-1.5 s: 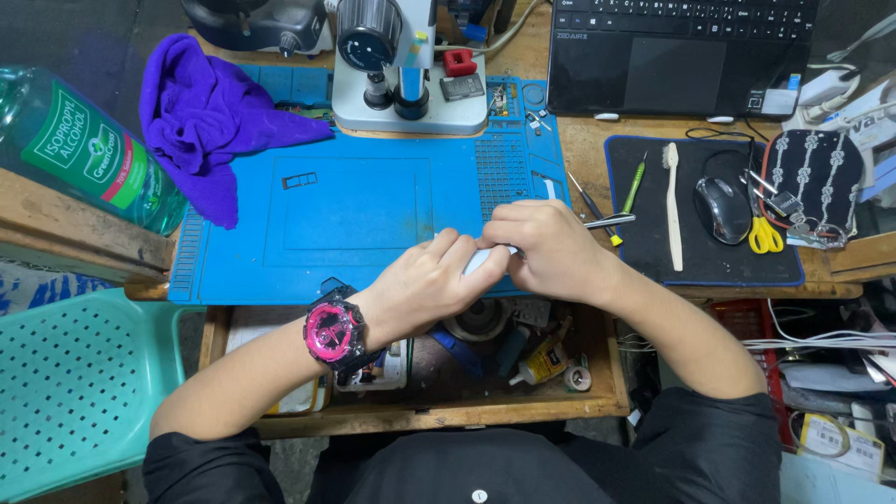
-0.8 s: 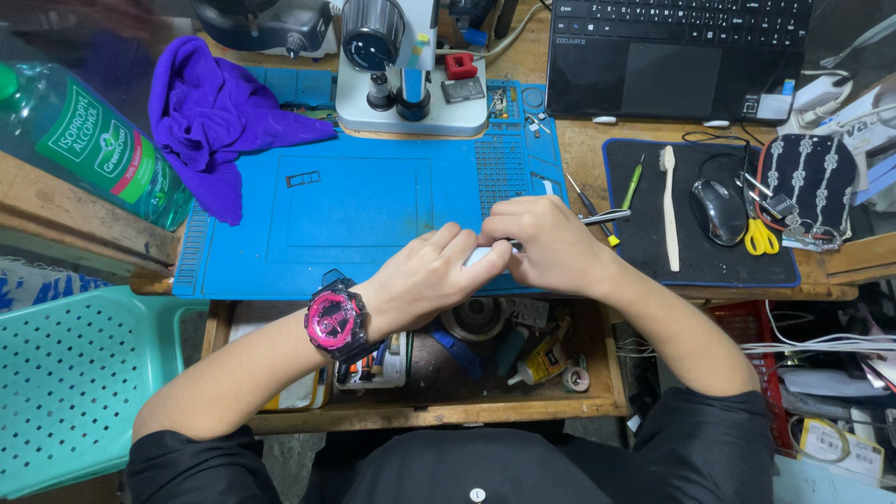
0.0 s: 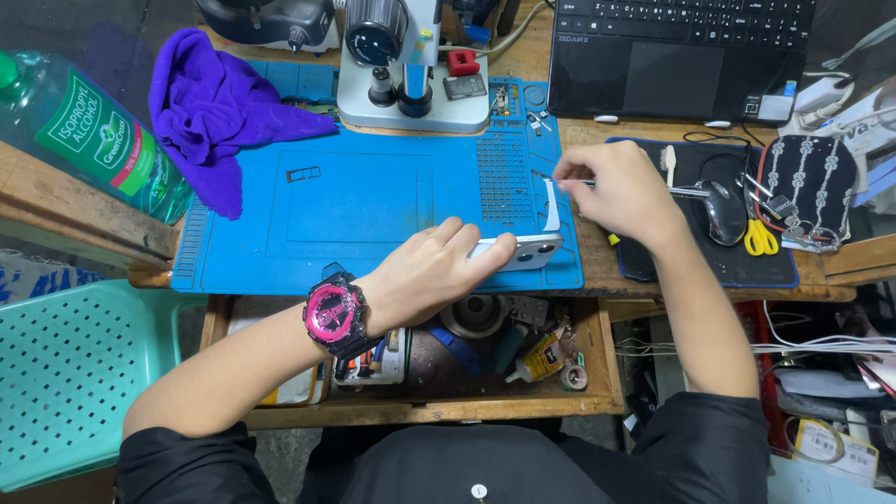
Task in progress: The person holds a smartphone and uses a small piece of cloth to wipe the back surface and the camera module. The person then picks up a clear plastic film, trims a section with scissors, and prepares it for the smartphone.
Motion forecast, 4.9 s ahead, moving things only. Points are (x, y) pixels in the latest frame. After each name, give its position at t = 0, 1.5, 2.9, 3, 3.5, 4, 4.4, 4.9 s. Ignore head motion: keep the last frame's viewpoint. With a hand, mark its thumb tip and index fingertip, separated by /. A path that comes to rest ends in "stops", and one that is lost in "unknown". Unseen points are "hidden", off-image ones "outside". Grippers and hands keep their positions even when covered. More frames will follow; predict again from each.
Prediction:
pale blue smartphone: (501, 253) (471, 270) (471, 275) (472, 276) (471, 272) (474, 270) (473, 268) (470, 257)
translucent plastic film card with lettering: hidden (481, 255) (480, 260) (482, 259) (481, 256) (481, 254) (486, 255) (491, 227)
slim metal utility knife: (658, 189) (601, 175) stops
left hand: (475, 265)/(503, 241) (448, 264)/(456, 250) (443, 269)/(456, 254) (444, 270)/(457, 255) (442, 271)/(455, 262) (451, 260)/(460, 255) (447, 263)/(461, 257) (462, 262)/(459, 242)
right hand: (564, 185)/(559, 176) (488, 252)/(478, 247) (508, 258)/(482, 244) (509, 258)/(487, 245) (488, 265)/(470, 239) (488, 251)/(482, 243) (490, 251)/(485, 245) (484, 244)/(479, 234)

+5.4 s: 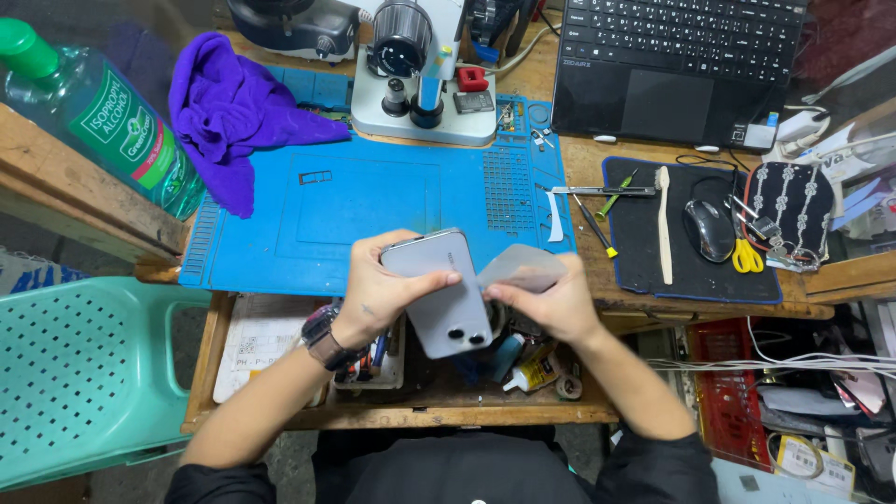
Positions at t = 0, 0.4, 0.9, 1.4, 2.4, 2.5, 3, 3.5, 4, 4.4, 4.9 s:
pale blue smartphone: (437, 294) (439, 324) (445, 336) (451, 349) (454, 342) (455, 335) (456, 316) stops
translucent plastic film card with lettering: (521, 270) (515, 302) (511, 320) (512, 331) (513, 324) (514, 316) (516, 299) stops
left hand: (452, 277)/(443, 258) (447, 284)/(461, 267) (457, 300)/(469, 275) (465, 311)/(474, 290) (468, 304)/(474, 285) (469, 299)/(475, 282) (472, 278)/(478, 269) stops
right hand: (491, 291)/(489, 284) (558, 310)/(506, 281) (497, 324)/(495, 325) (493, 338)/(494, 338) (489, 326)/(493, 329) (491, 318)/(495, 322) (493, 300)/(496, 305) (494, 303)/(500, 304) (492, 306)/(498, 307) (499, 297)/(499, 300) (495, 296)/(499, 294)

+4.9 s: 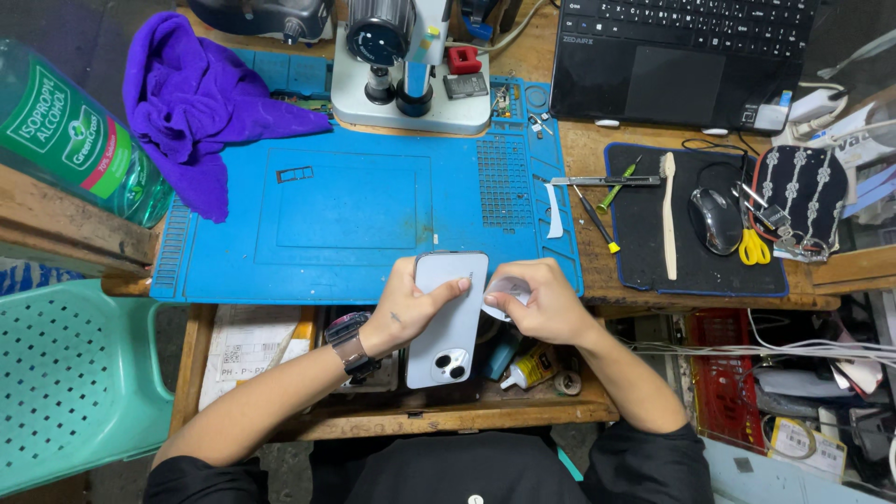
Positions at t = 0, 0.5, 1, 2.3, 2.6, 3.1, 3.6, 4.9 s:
left hand: (467, 283)/(470, 273) (462, 280)/(464, 272) (463, 281)/(466, 273) (461, 274)/(463, 267) (462, 278)/(464, 269) (464, 274)/(464, 266) (461, 260)/(467, 252) (468, 262)/(478, 256)

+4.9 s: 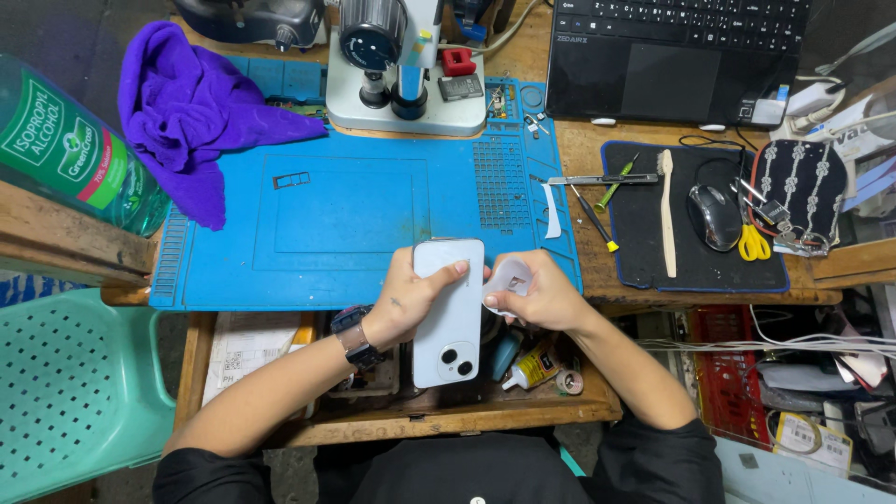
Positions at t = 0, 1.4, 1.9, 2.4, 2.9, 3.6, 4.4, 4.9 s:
left hand: (465, 263)/(475, 258) (472, 270)/(471, 262) (466, 265)/(468, 261) (469, 262)/(472, 253) (452, 279)/(471, 268) (457, 289)/(474, 281) (459, 291)/(471, 290) (456, 292)/(468, 288)
right hand: (484, 299)/(495, 298) (488, 278)/(490, 281) (490, 272)/(491, 275) (502, 297)/(500, 286) (495, 291)/(490, 293) (483, 286)/(485, 289) stops

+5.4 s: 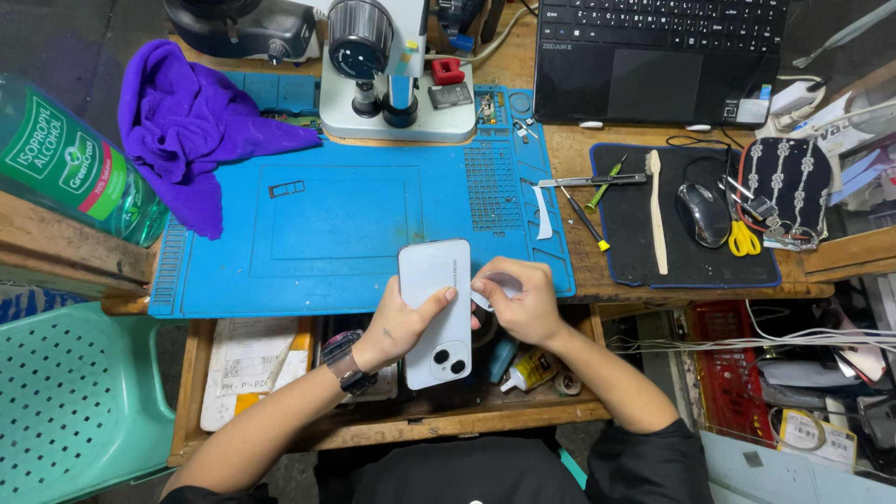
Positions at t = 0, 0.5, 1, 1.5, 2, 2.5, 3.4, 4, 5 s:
right hand: (474, 281)/(478, 285) (474, 279)/(477, 282) (478, 272)/(478, 278) (480, 271)/(482, 272) (480, 270)/(482, 273) (479, 267)/(480, 273) (475, 265)/(478, 267) stops

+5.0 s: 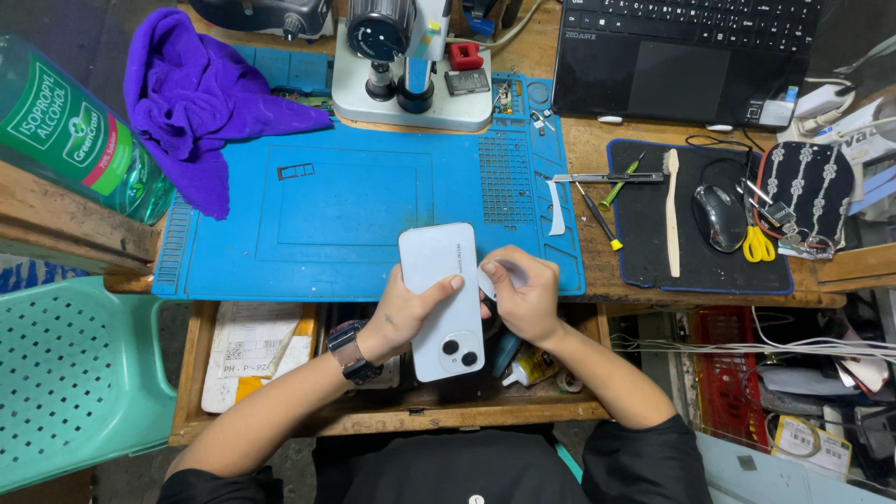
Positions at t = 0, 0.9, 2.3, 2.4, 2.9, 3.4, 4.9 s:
pale blue smartphone: (442, 301) (443, 303) (441, 310) (442, 312) (443, 317) (442, 316) (444, 322)
translucent plastic film card with lettering: (500, 277) (499, 281) (508, 293) (510, 292) (507, 299) stops
left hand: (460, 280)/(472, 264) (464, 283)/(474, 272) (459, 289)/(468, 285) (459, 291)/(464, 289) (462, 299)/(469, 294) (459, 296)/(461, 293) (462, 301)/(472, 296)
right hand: (484, 260)/(482, 267) (487, 263)/(488, 267) (483, 297)/(484, 297) (484, 304)/(488, 299) (489, 313)/(493, 307) (482, 310)/(487, 307) (483, 313)/(492, 315)

